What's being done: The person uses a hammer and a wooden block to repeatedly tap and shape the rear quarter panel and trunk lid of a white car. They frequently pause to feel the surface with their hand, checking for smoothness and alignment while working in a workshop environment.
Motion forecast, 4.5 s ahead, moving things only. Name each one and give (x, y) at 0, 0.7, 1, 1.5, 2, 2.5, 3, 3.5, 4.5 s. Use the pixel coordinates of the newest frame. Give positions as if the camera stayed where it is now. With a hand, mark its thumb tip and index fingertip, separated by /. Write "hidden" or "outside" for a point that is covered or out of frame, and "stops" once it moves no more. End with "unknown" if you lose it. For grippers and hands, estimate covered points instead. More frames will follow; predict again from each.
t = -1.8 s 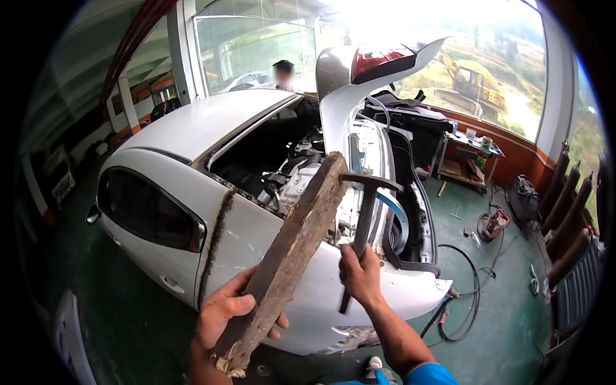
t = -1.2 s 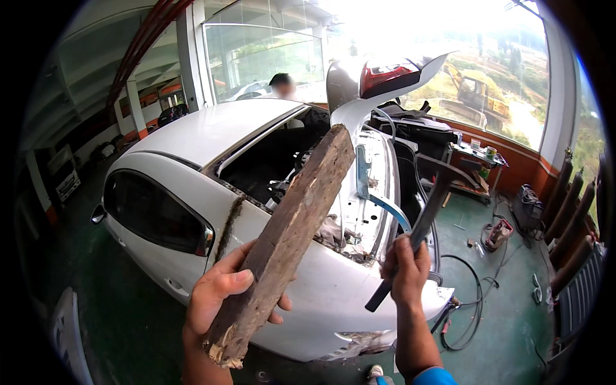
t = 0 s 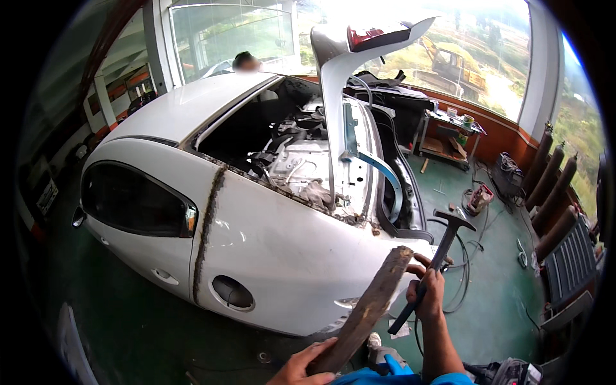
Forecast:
long wooden block: (366, 313) (497, 298) (515, 286) (501, 272) (506, 281) (499, 289) (499, 290) (498, 288) (493, 290)
metal body hammer: (436, 263) (529, 266) (529, 264) (516, 252) (518, 260) (513, 265) (516, 264) (509, 265) (508, 266)
silver trunk lid with red tail light: (339, 72) (339, 72) (342, 58) (395, 85) (454, 155) (399, 164) (391, 176) (403, 183) (402, 200)
left hand: (334, 377)/(334, 338) (321, 117)/(297, 97) (282, 37)/(278, 52) (404, 75)/(375, 71) (468, 191)/(463, 160) (456, 198)/(446, 176) (449, 199)/(443, 180) (452, 204)/(447, 183) (403, 265)/(390, 248)
right hand: (429, 268)/(418, 255) (522, 278)/(520, 261) (523, 277)/(522, 263) (510, 260)/(509, 252) (513, 265)/(512, 260) (510, 270)/(507, 265) (511, 271)/(509, 264) (505, 273)/(502, 267) (505, 271)/(501, 268)

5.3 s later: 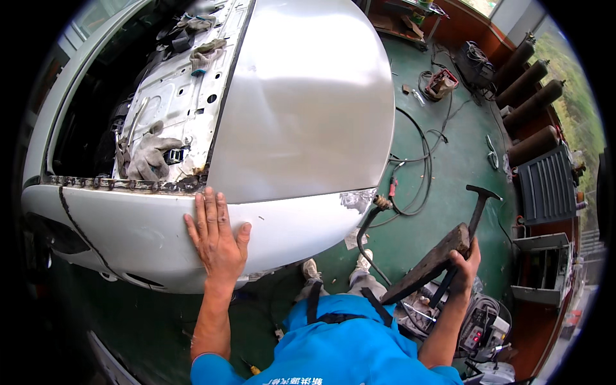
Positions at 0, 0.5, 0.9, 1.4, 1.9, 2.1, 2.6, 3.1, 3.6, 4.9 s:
long wooden block: (428, 265) (416, 269) (416, 264) (421, 246) (423, 231) (419, 225) (415, 228) (411, 231) (408, 233) (397, 302)
metal body hammer: (470, 236) (460, 239) (460, 231) (457, 206) (446, 189) (437, 189) (431, 191) (424, 193) (418, 194) (414, 270)
left hand: (247, 223)/(218, 194) (350, 240)/(346, 203) (315, 239)/(305, 207) (271, 232)/(251, 211) (308, 240)/(297, 226) (308, 240)/(292, 230) (287, 230)/(243, 222) (279, 233)/(238, 226) (281, 237)/(257, 230) (292, 357)/(293, 357)
right hand: (454, 251)/(460, 233) (439, 258)/(452, 233) (445, 250)/(453, 227) (449, 225)/(451, 209) (444, 205)/(443, 194) (435, 202)/(434, 193) (416, 208)/(416, 202) (415, 208)/(413, 208) (415, 207)/(412, 197) (415, 273)/(412, 269)

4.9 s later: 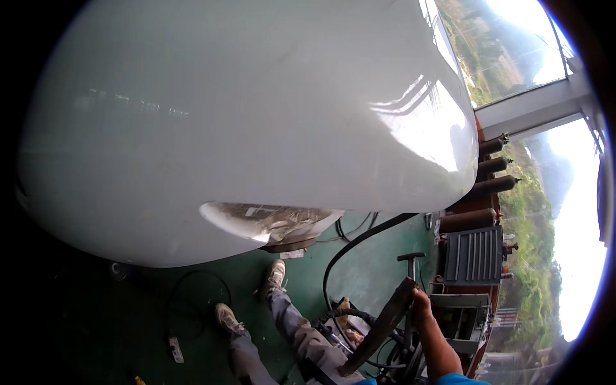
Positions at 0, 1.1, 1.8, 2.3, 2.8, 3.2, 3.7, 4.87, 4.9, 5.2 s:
long wooden block: (383, 325) (413, 320) (442, 290) (488, 271) (442, 280) (337, 314) (296, 303) (236, 295) (238, 296) (251, 298)
metal body hammer: (410, 289) (430, 294) (453, 272) (488, 254) (468, 239) (447, 230) (435, 225) (428, 241) (430, 238) (444, 231)
left hand: (198, 378)/(198, 378) (453, 188)/(462, 138) (432, 194)/(465, 142) (461, 283)/(470, 227) (442, 311)/(436, 262) (345, 342)/(323, 272) (309, 338)/(280, 264) (248, 337)/(219, 274) (250, 337)/(221, 274) (267, 334)/(237, 279)
right hand: (416, 291)/(403, 288) (430, 303)/(421, 291) (456, 279)/(443, 268) (501, 293)/(477, 254) (488, 264)/(462, 239) (458, 237)/(444, 234) (442, 231)/(434, 229) (441, 244)/(416, 235) (444, 245)/(418, 234) (461, 240)/(430, 224)

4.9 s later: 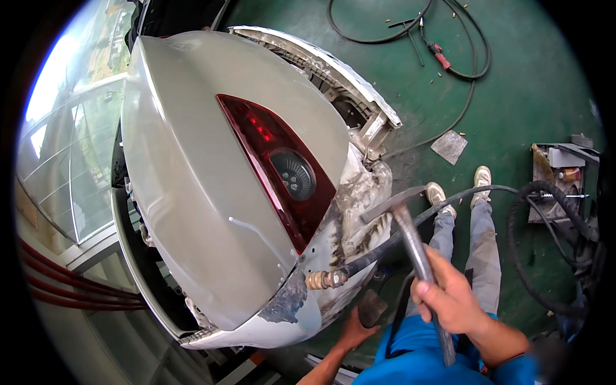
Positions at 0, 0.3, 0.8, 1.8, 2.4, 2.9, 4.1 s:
long wooden block: (372, 307) (377, 305) (380, 309) (375, 308) (373, 307) (385, 302) (388, 293)
metal body hammer: (420, 260) (399, 280) (406, 264) (390, 257) (366, 278) (383, 276) (363, 286)
left hand: (379, 326)/(359, 302) (387, 323)/(369, 298) (389, 327)/(371, 303) (389, 322)/(376, 300) (393, 316)/(383, 297) (396, 317)/(379, 293) (397, 311)/(380, 290)
right hand: (419, 286)/(416, 245) (401, 311)/(399, 255) (412, 297)/(408, 255) (389, 300)/(394, 255) (379, 313)/(375, 269) (390, 315)/(395, 264) (379, 334)/(381, 288)

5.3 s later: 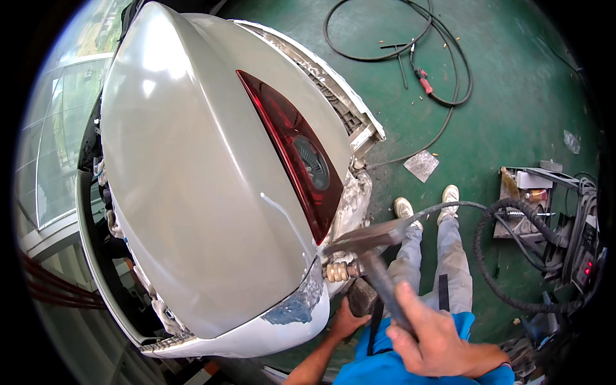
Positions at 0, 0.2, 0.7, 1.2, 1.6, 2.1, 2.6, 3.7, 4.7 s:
long wooden block: (361, 297) (360, 298) (361, 298) (358, 302) (361, 299) (357, 306) (386, 300) (438, 264) (436, 265)
metal body hammer: (383, 281) (382, 284) (407, 272) (372, 292) (394, 280) (369, 290) (449, 268) (466, 241) (464, 235)
left hand: (369, 315)/(352, 294) (369, 316)/(349, 296) (370, 316)/(349, 295) (369, 316)/(350, 295) (371, 316)/(350, 296) (373, 317)/(353, 296) (392, 315)/(373, 285) (310, 300)/(232, 309) (212, 357)/(105, 325)
right hand: (392, 332)/(408, 281) (394, 330)/(410, 280) (403, 327)/(424, 274) (380, 334)/(394, 287) (392, 332)/(410, 282) (376, 335)/(394, 285) (430, 286)/(438, 281) (464, 259)/(459, 247) (458, 259)/(459, 246)

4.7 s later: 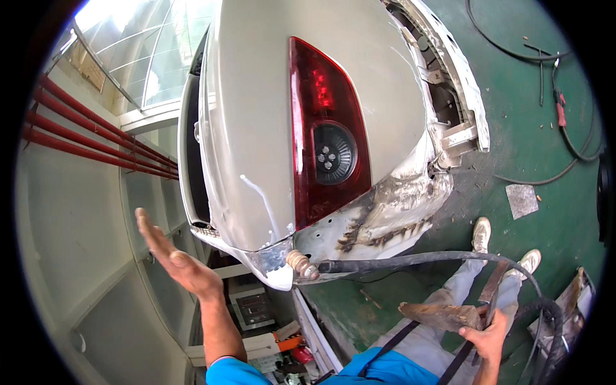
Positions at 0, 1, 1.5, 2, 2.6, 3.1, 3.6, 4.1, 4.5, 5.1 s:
long wooden block: (443, 316) (430, 319) (425, 333) (415, 348) outside hidden hidden hidden hidden hidden
metal body hammer: (488, 313) (482, 313) (490, 332) (496, 355) hidden hidden hidden hidden hidden hidden
left hand: (174, 259)/(138, 217) (224, 224)/(213, 174) (293, 293)/(260, 270) (315, 262)/(259, 228) (327, 262)/(269, 223) (299, 264)/(266, 230) (292, 175)/(251, 199) (311, 171)/(261, 197) (304, 169)/(252, 200) (351, 240)/(324, 263)
right hand: (461, 330)/(476, 318) (453, 334)/(468, 320) (452, 350)/(471, 336) (450, 372)/(473, 357) unknown

